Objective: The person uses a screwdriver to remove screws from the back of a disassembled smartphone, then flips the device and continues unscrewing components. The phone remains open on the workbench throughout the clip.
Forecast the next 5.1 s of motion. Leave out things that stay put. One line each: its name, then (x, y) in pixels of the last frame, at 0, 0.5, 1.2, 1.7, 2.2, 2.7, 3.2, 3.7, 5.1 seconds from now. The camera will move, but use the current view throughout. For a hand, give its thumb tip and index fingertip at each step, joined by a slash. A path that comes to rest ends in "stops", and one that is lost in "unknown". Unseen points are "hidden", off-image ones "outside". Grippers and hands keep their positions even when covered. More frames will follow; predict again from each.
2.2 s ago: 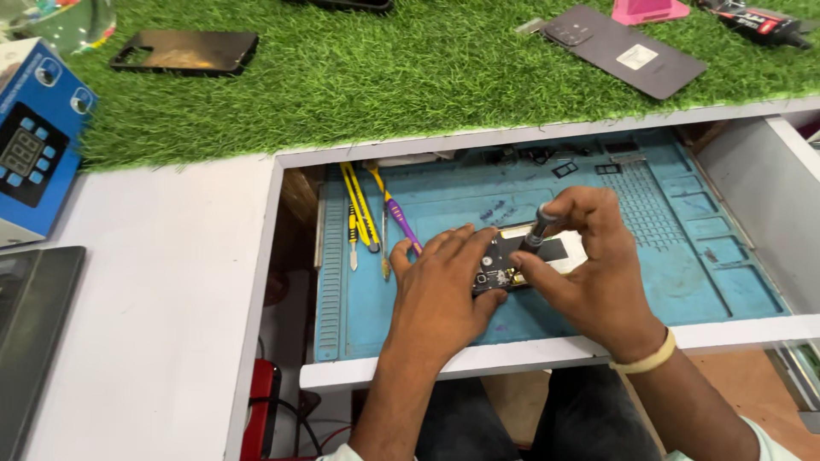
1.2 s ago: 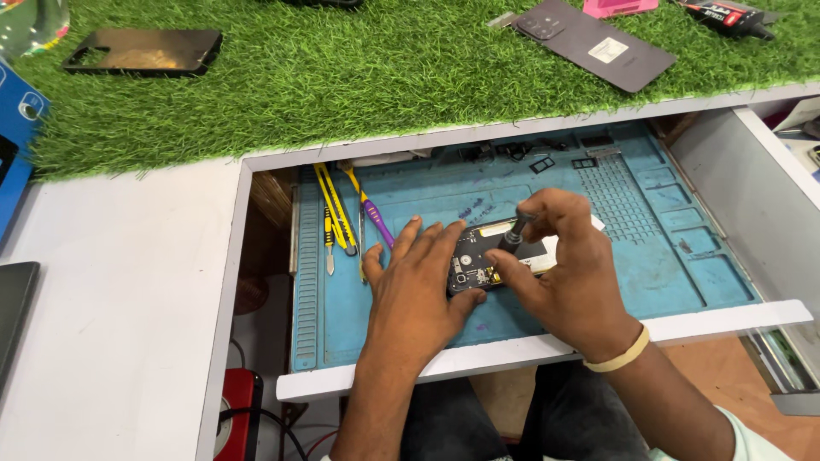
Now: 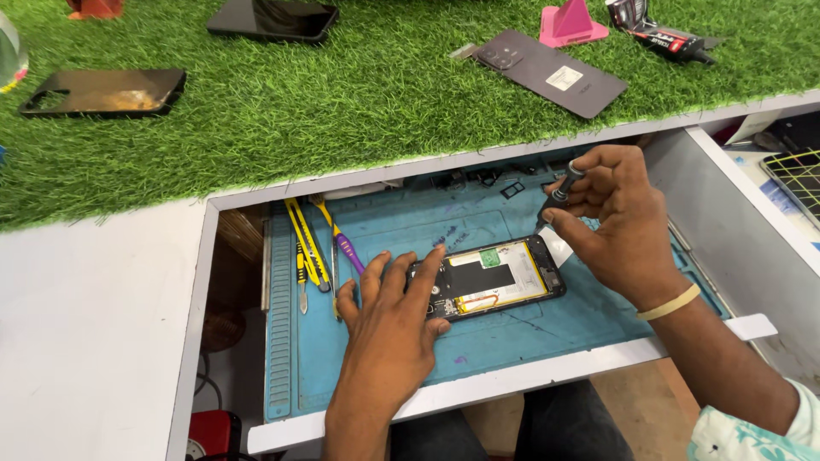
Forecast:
dark gray precision screwdriver: (560, 195) (551, 198) (549, 197) (552, 198) (553, 183) (546, 196) (557, 192) (544, 202) (566, 210)
left hand: (446, 327)/(441, 246) (454, 327)/(437, 244) (454, 329)/(435, 247) (452, 327)/(435, 245) (454, 330)/(434, 248) (455, 330)/(433, 247) (454, 335)/(432, 250) (452, 334)/(430, 250) (454, 342)/(430, 259)
right hand: (547, 213)/(584, 165) (538, 216)/(569, 163) (555, 206)/(571, 167) (550, 211)/(570, 167) (546, 198)/(578, 151) (549, 208)/(568, 168) (546, 210)/(571, 164) (541, 213)/(565, 170) (570, 221)/(588, 182)

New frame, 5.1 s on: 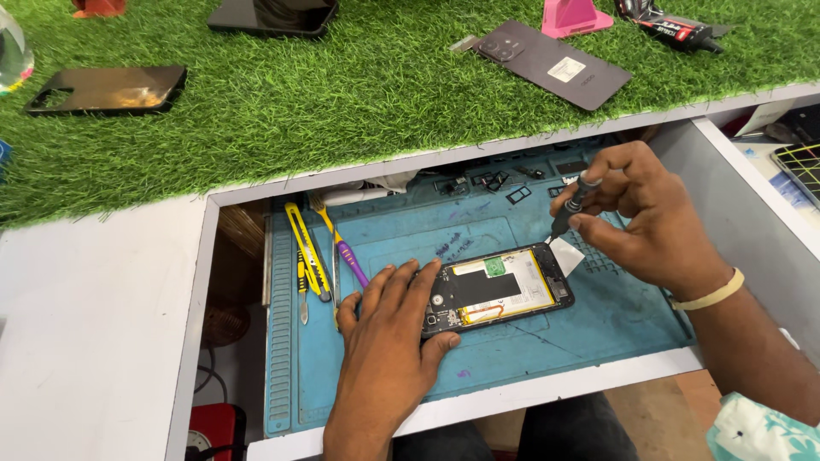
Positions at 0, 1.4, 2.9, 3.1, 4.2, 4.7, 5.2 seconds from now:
dark gray precision screwdriver: (571, 207) (559, 184) (566, 178) (558, 180) (555, 187) (559, 179) (561, 186)
left hand: (459, 340)/(435, 257) (447, 326)/(421, 243) (448, 318)/(424, 238) stops
right hand: (576, 218)/(594, 179) (544, 201)/(579, 152) (551, 193)/(586, 143) (555, 194)/(582, 148) (548, 200)/(571, 154) (546, 195)/(580, 145) (552, 207)/(581, 155)

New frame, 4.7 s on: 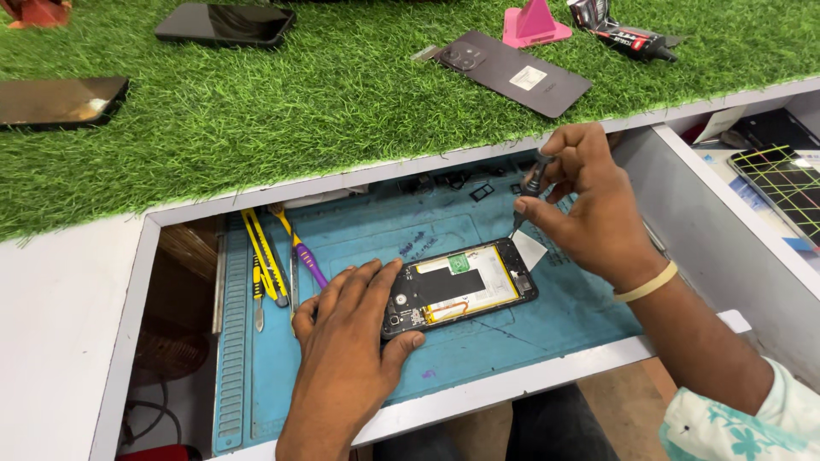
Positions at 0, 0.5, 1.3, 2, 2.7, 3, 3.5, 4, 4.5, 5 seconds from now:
dark gray precision screwdriver: (530, 188) (532, 195) (535, 213) (533, 205) (534, 212) (536, 208) (538, 199) (535, 203) (547, 202) (541, 207)
right hand: (519, 204)/(549, 153) (524, 216)/(550, 163) (531, 228)/(548, 177) (527, 225)/(552, 174) (535, 227)/(555, 181) (527, 223)/(559, 172) (533, 212)/(561, 171) (524, 220)/(553, 169) (532, 216)/(568, 163) (526, 220)/(562, 171)

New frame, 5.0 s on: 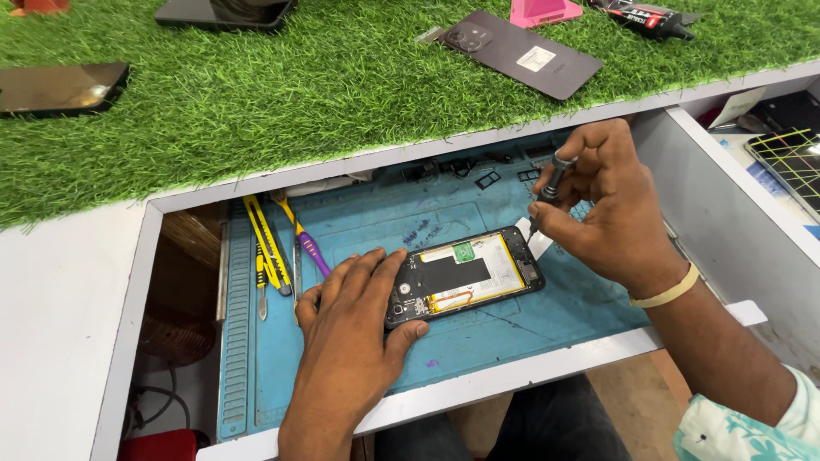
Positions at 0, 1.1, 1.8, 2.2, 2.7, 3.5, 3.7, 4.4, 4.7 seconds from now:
dark gray precision screwdriver: (548, 192) (544, 204) (550, 198) (543, 192) (549, 188) (564, 192) (580, 207) (567, 205) (562, 201)
right hand: (533, 206)/(571, 154) (547, 211)/(556, 161) (551, 207)/(565, 158) (547, 205)/(563, 157) (534, 197)/(571, 144) (546, 206)/(587, 152) (563, 223)/(619, 172) (554, 220)/(600, 168) (552, 214)/(597, 165)

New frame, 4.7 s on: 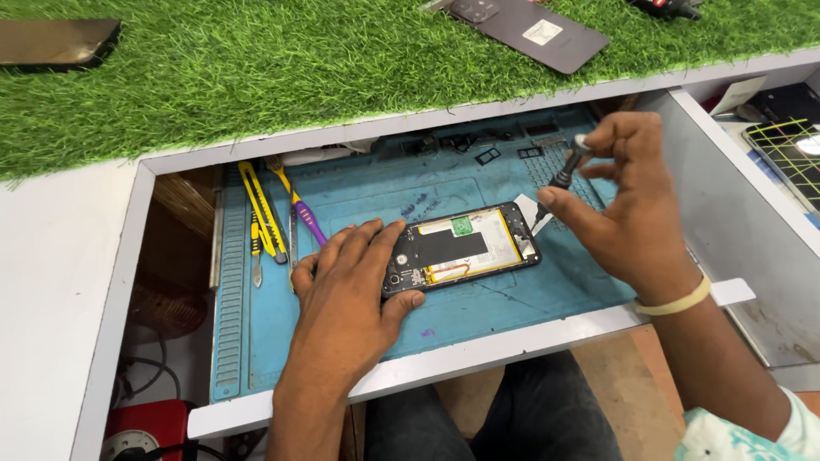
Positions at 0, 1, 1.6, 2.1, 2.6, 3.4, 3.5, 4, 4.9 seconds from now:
dark gray precision screwdriver: (561, 179) (554, 190) (558, 186) (554, 184) (558, 179) (572, 210) (576, 211) (574, 209) (583, 203)
right hand: (550, 193)/(598, 142) (555, 190)/(590, 150) (556, 196)/(588, 146) (558, 196)/(579, 145) (545, 197)/(586, 143) (557, 225)/(615, 177) (553, 227)/(615, 179) (559, 218)/(609, 176) (578, 213)/(624, 161)

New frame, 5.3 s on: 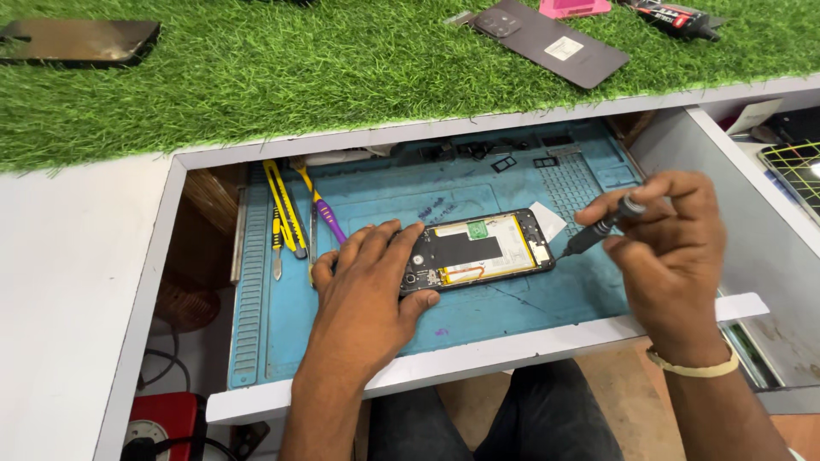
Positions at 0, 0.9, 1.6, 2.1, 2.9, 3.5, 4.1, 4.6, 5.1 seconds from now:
dark gray precision screwdriver: (598, 229) (597, 209) (589, 216) (594, 218) (582, 222) (584, 223) (588, 230) (589, 226) (595, 224)
right hand: (603, 234)/(641, 190) (584, 223)/(639, 174) (571, 237)/(632, 182) (578, 227)/(633, 182) (578, 233)/(614, 190) (565, 238)/(620, 196) (565, 238)/(629, 207) (557, 228)/(632, 200) (563, 218)/(639, 197)

